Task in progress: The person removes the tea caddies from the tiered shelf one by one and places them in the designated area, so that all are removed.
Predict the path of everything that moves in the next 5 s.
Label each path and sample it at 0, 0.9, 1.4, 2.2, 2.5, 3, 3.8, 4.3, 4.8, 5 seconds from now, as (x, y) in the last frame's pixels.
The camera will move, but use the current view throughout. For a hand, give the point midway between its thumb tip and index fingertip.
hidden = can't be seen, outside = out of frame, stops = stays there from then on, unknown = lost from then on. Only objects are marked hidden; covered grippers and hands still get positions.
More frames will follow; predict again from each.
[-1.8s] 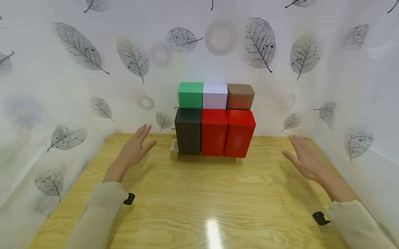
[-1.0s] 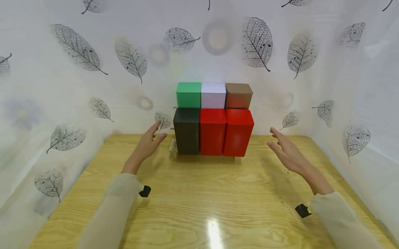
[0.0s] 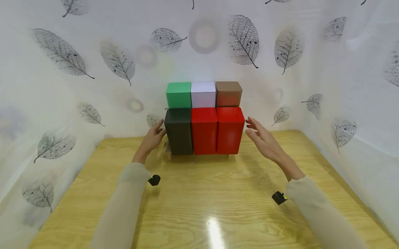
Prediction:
red tea caddy: (230, 131) (230, 131) (231, 131) (235, 135) (240, 140) (251, 145) (270, 148) (275, 149) (273, 150) (270, 150)
right hand: (247, 123) (238, 114) (238, 115) (244, 119) (248, 122) (259, 127) (282, 131) (288, 131) (284, 133) (282, 133)

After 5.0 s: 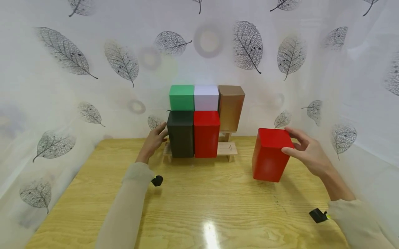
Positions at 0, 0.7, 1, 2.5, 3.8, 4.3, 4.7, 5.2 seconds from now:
red tea caddy: (272, 155) (266, 151) (264, 153) (256, 166) stops
right hand: (284, 138) (276, 135) (275, 137) (267, 152) (273, 136) (254, 118) (237, 111) (220, 114)

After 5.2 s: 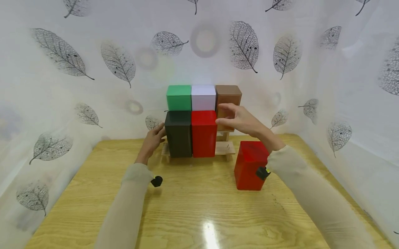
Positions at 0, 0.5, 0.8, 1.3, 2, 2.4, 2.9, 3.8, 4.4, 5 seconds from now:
red tea caddy: (204, 134) (204, 134) (204, 134) (204, 134) (213, 138) (223, 142) (228, 148) (226, 158) (225, 164) (227, 164)
right hand: (217, 113) (212, 116) (212, 118) (211, 121) (220, 124) (232, 128) (238, 135) (234, 147) (232, 154) (235, 155)

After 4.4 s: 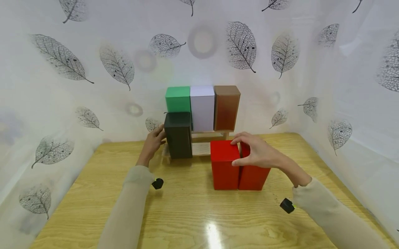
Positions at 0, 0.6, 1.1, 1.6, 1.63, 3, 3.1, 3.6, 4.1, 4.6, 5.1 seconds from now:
right hand: (231, 154) (234, 155) (235, 155) (235, 148) (235, 147) (207, 116) (205, 116) (196, 116) (187, 119) stops

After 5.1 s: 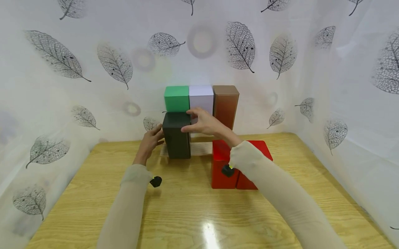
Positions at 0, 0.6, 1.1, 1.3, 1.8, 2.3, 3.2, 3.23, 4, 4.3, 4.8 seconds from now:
black tea caddy: (177, 136) (177, 138) (177, 140) (178, 142) (183, 145) (196, 148) (198, 157) (198, 158) (197, 166) stops
right hand: (184, 121) (183, 123) (184, 125) (184, 126) (189, 128) (203, 131) (205, 143) (205, 144) (204, 152) stops

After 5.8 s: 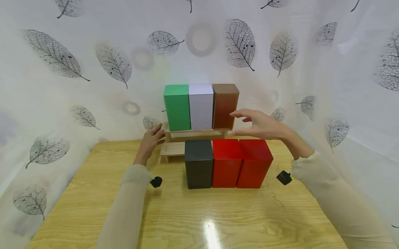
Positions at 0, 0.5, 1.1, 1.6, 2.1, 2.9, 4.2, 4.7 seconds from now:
bronze tea caddy: (225, 106) (225, 106) (225, 106) (225, 106) (225, 106) (225, 107) (243, 102) (257, 95)
right hand: (232, 124) (245, 107) (243, 94) (235, 91) (232, 90) (232, 91) (251, 83) (272, 74)

